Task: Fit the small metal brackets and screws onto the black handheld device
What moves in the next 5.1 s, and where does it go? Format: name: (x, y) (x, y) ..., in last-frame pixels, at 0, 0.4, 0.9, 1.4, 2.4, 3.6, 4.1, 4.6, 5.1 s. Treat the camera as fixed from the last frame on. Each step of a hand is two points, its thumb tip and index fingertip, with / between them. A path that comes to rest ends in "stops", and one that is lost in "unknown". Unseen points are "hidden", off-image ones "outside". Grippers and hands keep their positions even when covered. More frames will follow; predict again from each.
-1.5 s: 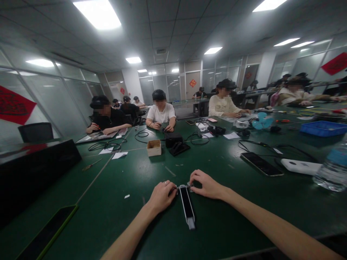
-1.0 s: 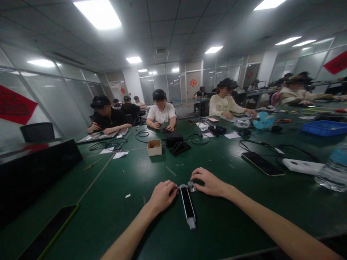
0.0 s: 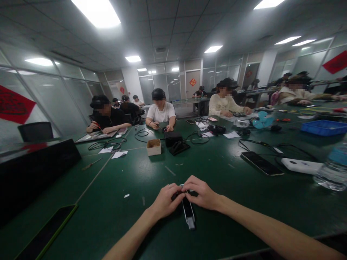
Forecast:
left hand: (183, 194)/(184, 194) (182, 192)/(183, 191) (175, 189)/(175, 190) stops
right hand: (187, 193)/(183, 192) (186, 193)/(181, 190) (190, 186)/(191, 186) stops

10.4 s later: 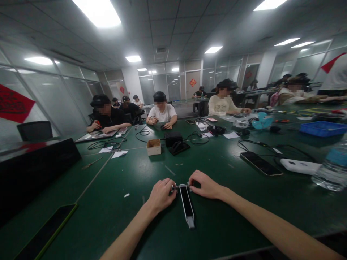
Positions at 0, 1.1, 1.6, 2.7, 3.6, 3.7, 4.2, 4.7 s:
black and white handheld device: (187, 205) (187, 205) (191, 177) hidden hidden hidden hidden hidden
small metal brackets and screws: (190, 185) (191, 186) (183, 180) (217, 150) stops
right hand: (191, 187)/(191, 187) (189, 191)/(187, 188) (193, 187)/(194, 187) (219, 148)/(220, 149) (219, 149)/(218, 148) (220, 149)/(218, 147) (219, 149)/(217, 148) (221, 145)/(227, 145)

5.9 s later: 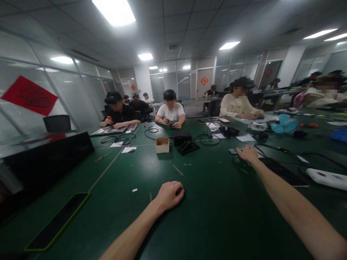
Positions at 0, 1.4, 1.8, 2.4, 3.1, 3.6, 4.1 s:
black and white handheld device: hidden (243, 154) (245, 153) (245, 153) (241, 154) (247, 158) (236, 155)
right hand: (237, 147)/(245, 146) (241, 155)/(245, 151) (244, 155)/(247, 151) (242, 154)/(247, 151) (240, 154)/(242, 154) (248, 153)/(246, 158) (235, 155)/(235, 153)

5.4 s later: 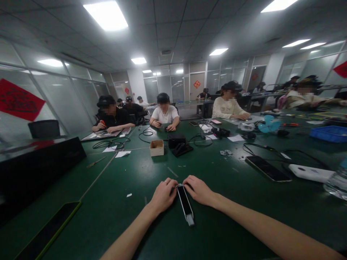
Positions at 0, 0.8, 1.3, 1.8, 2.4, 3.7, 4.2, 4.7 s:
small metal brackets and screws: (226, 153) (226, 153) (224, 153) (212, 167) (194, 185) (198, 182) stops
left hand: (176, 188)/(178, 187) (176, 188)/(175, 190) (177, 187)/(176, 188) (177, 188)/(176, 189) (176, 189)/(176, 191) (174, 195)/(175, 194) (175, 194)/(176, 193) (176, 194)/(178, 191)
right hand: (184, 185)/(183, 187) (226, 148)/(237, 149) (222, 146)/(226, 147) (208, 168)/(206, 162) (193, 185)/(189, 177) (201, 180)/(198, 182) (200, 179)/(197, 180) (202, 180)/(203, 182)

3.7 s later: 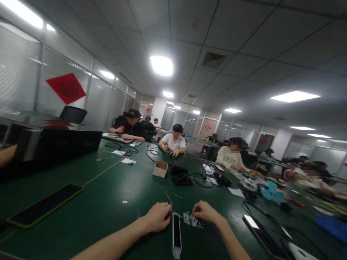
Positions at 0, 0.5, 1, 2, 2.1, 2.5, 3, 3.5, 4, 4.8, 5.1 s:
right hand: (197, 216)/(194, 218) (197, 215)/(194, 215) (199, 217)/(198, 221) (203, 218)/(202, 219) (205, 218)/(203, 219) (206, 218)/(206, 220) (198, 214)/(197, 217) (190, 217)/(187, 215) (190, 220)/(185, 218) (185, 218)/(182, 217) (187, 214)/(185, 211)

